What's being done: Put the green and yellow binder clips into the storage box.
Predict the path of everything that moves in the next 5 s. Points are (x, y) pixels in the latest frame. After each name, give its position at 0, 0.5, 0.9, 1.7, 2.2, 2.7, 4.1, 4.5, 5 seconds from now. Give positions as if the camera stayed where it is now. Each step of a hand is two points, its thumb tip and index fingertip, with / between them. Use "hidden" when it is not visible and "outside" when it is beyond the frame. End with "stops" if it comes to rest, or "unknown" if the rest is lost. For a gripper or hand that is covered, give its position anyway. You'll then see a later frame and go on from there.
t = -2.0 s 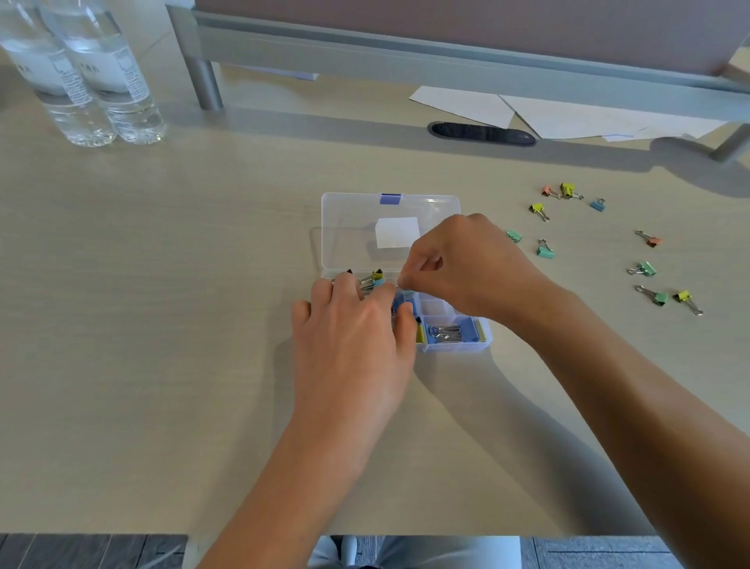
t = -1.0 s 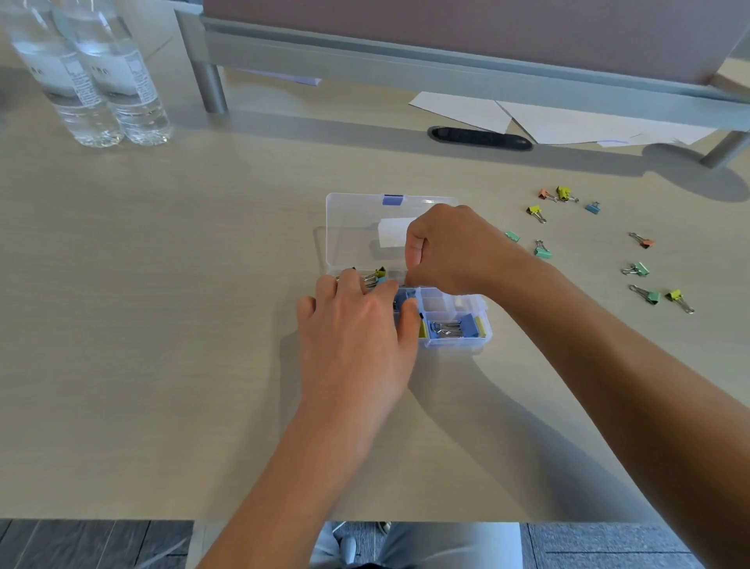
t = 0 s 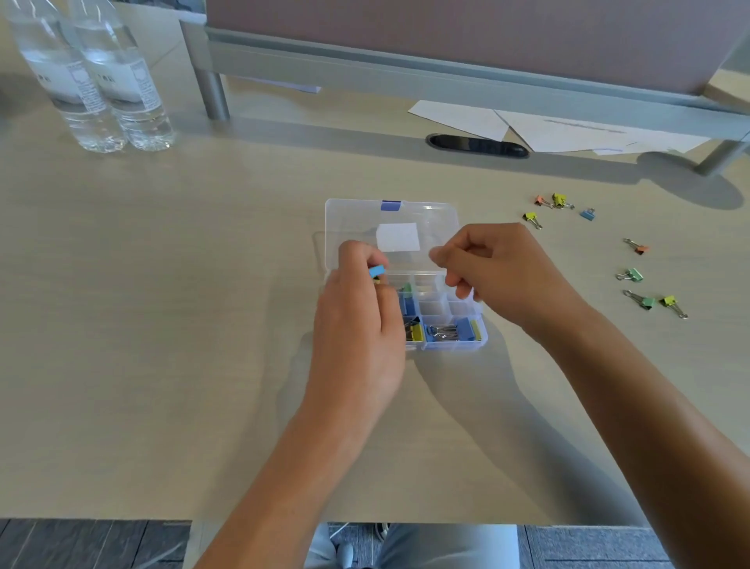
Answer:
blue binder clip: (376, 271) (413, 285) (420, 283) (407, 273) (406, 286) hidden hidden hidden (409, 286)
yellow binder clip: hidden hidden hidden hidden hidden hidden (419, 281) (406, 262) (402, 273)
left hand: (366, 284)/(382, 267) (402, 293)/(416, 261) (411, 298)/(410, 246) (387, 296)/(388, 276) (388, 301)/(388, 277) (389, 302)/(389, 277) (388, 274)/(400, 244) (406, 313)/(382, 282) (407, 314)/(381, 281)
right hand: (437, 248)/(443, 268) (452, 258)/(439, 267) (432, 272)/(422, 282) (417, 262)/(414, 264) (408, 267)/(404, 271) (410, 272)/(409, 274) (435, 273)/(425, 275) (420, 255)/(414, 256) (412, 264)/(408, 263)

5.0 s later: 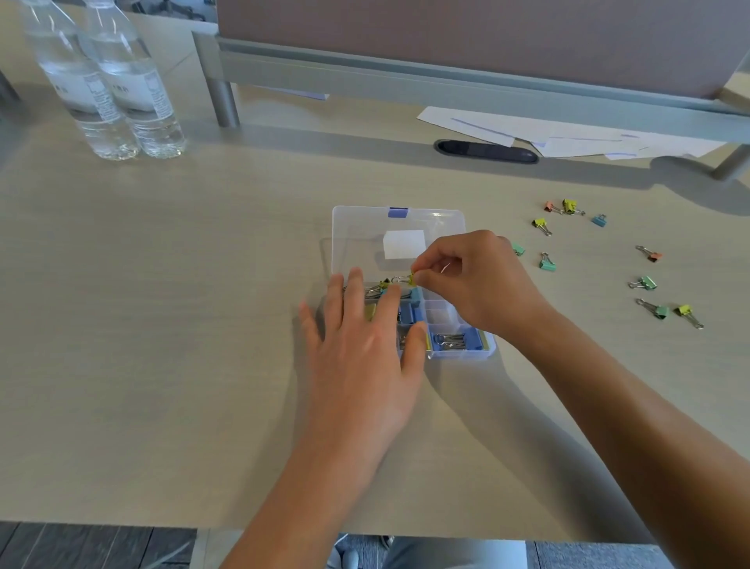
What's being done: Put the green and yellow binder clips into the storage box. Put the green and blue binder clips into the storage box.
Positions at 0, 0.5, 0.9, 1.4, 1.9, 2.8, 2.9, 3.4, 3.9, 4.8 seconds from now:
green binder clip: (659, 311) (659, 311) (659, 311) (659, 311) (662, 310) (667, 310) (672, 309) (677, 307) (606, 292) (443, 283)
green binder clip: (547, 264) (547, 264) (547, 264) (547, 264) (547, 264) (548, 258) (548, 262) (546, 281) (545, 308) hidden
blue binder clip: hidden hidden hidden (527, 271) hidden hidden hidden hidden (559, 322) hidden
left hand: (414, 323)/(388, 289) (420, 323)/(389, 287) (422, 322)/(392, 285) (502, 321)/(466, 291) (545, 288)/(539, 288) (561, 252)/(556, 249) (563, 250)/(553, 255) (557, 257)/(547, 255) (555, 306)/(561, 319) (414, 305)/(419, 288)
right hand: (420, 271)/(416, 271) (418, 271)/(414, 271) (421, 266)/(421, 271) (550, 300)/(552, 325) (641, 318)/(641, 335) (670, 313)/(664, 306) (673, 312)/(667, 305) (673, 310)/(673, 304) (599, 303)/(607, 292) (450, 274)/(452, 273)

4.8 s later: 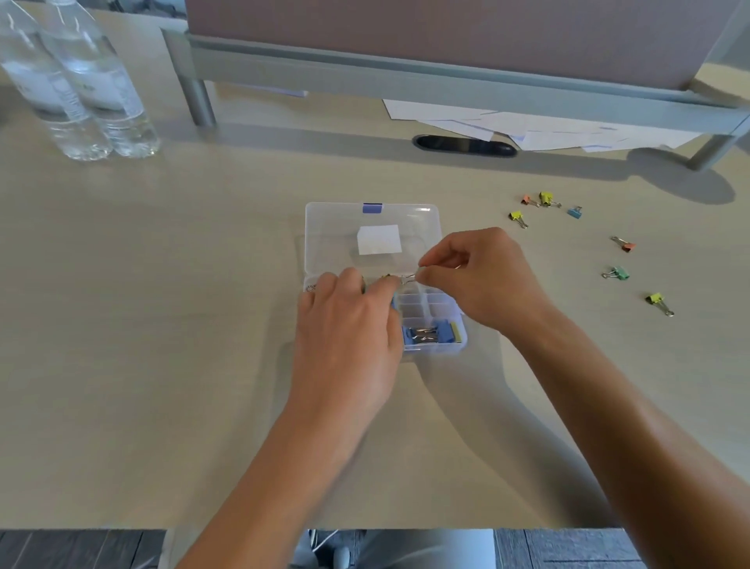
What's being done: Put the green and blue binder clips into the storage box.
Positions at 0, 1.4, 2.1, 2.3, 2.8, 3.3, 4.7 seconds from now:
green binder clip: hidden hidden hidden (404, 305) (412, 291) (446, 263) (412, 288)
left hand: (381, 299)/(390, 283) (389, 312)/(389, 299) (385, 296)/(408, 280) (391, 289)/(422, 286) (395, 287)/(415, 287) (367, 293)/(395, 286) (391, 300)/(399, 294)
right hand: (422, 268)/(424, 267) (420, 280)/(422, 277) (445, 254)/(452, 281) (463, 260)/(463, 285) (428, 290)/(419, 294) (456, 271)/(451, 273) (422, 273)/(412, 278)

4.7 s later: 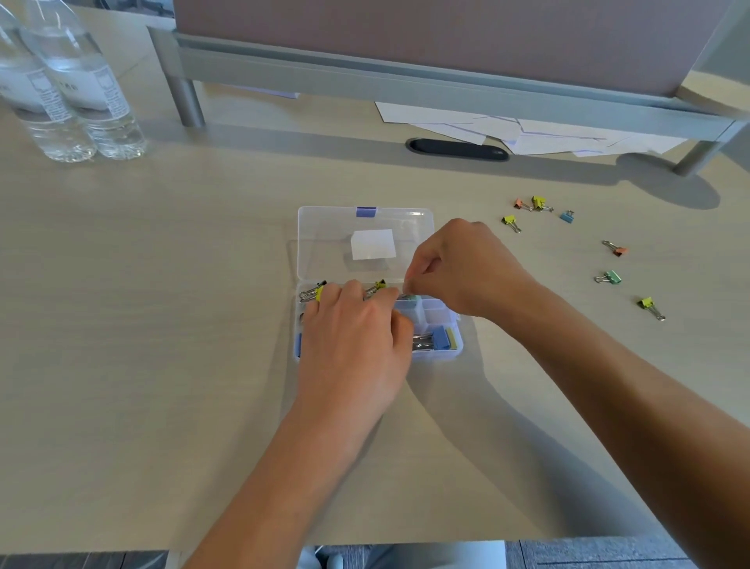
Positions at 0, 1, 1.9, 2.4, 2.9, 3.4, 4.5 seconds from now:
blue binder clip: hidden (359, 284) (449, 258) (436, 259) (413, 269) (408, 282) (407, 286)
left hand: (387, 308)/(395, 300) (360, 284)/(370, 230) (354, 270)/(354, 234) (401, 292)/(388, 272) (402, 302)/(379, 263) (417, 317)/(386, 281) (547, 307)/(521, 284)
right hand: (417, 279)/(407, 284) (439, 261)/(435, 260) (450, 274)/(444, 256) (435, 263)/(435, 251) (423, 265)/(417, 259) (420, 279)/(410, 273) (604, 305)/(600, 301)

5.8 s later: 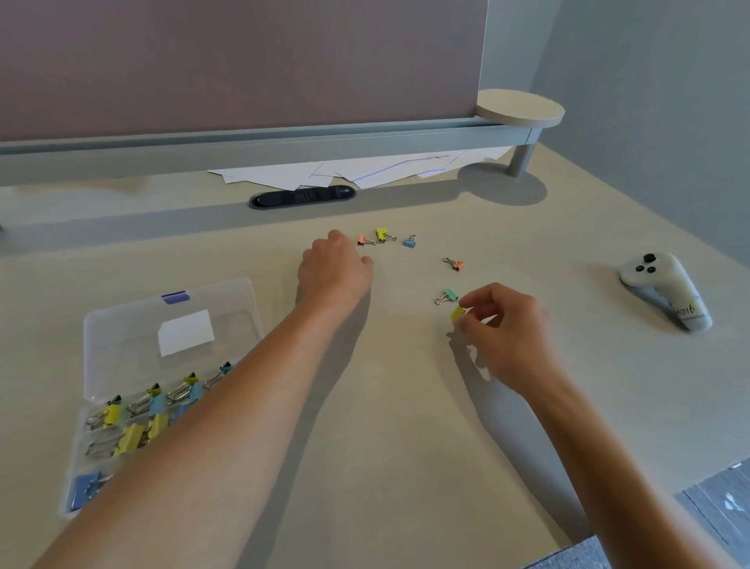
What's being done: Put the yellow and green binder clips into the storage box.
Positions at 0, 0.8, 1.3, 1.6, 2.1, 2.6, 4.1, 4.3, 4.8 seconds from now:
yellow binder clip: (458, 314) (439, 307) (296, 351) (255, 351) (246, 371) (254, 375) (247, 377) stops
yellow binder clip: hidden hidden (186, 461) hidden hidden hidden (189, 409) (199, 421) (200, 428)
left hand: (360, 254)/(337, 250) (354, 269)/(360, 281) (195, 443)/(210, 454) (146, 427)/(199, 416) (221, 424)/(225, 396) (215, 425)/(226, 382) (175, 411)/(195, 374) (187, 406)/(194, 372) (179, 398)/(196, 381)
right hand: (465, 317)/(463, 309) (438, 314)/(432, 299) (300, 354)/(297, 346) (256, 353)/(262, 343) (254, 361)/(253, 363) (257, 358)/(260, 363) (261, 358)/(250, 365) (244, 378)/(226, 383) (217, 414)/(215, 426)

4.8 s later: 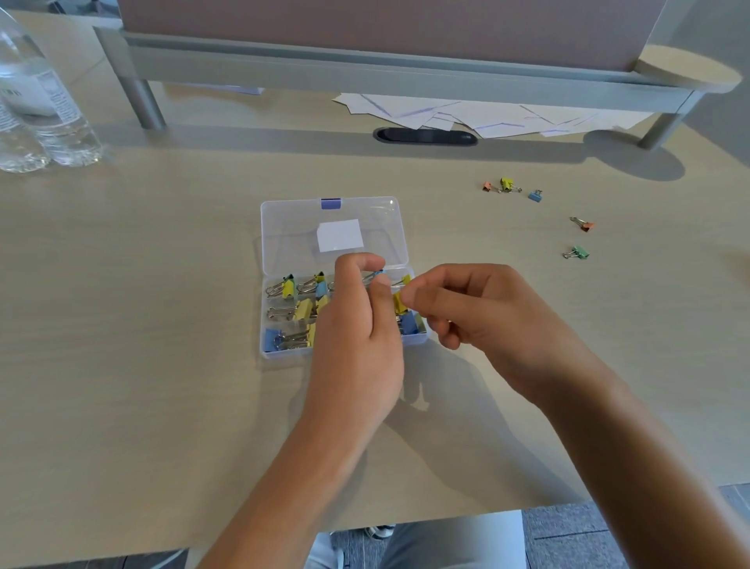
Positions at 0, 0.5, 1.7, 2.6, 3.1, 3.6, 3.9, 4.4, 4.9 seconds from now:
yellow binder clip: (400, 302) (440, 263) (407, 278) stops
green binder clip: hidden hidden hidden (397, 271) (411, 281) (403, 254) (403, 263) (406, 266) (403, 271)
left hand: (379, 275)/(389, 265) (354, 285)/(382, 264) (367, 301)/(386, 257) (392, 277)/(400, 231) (401, 285)/(379, 214) (391, 283)/(372, 247) (404, 291)/(383, 253) (413, 299)/(384, 257) (413, 301)/(384, 262)
right hand: (411, 295)/(405, 305) (450, 259)/(440, 263) (405, 267)/(409, 268) (447, 238)/(434, 243) (425, 277)/(418, 278) (413, 255)/(405, 250) (411, 266)/(403, 258) (416, 254)/(408, 258) (413, 262)/(410, 262)

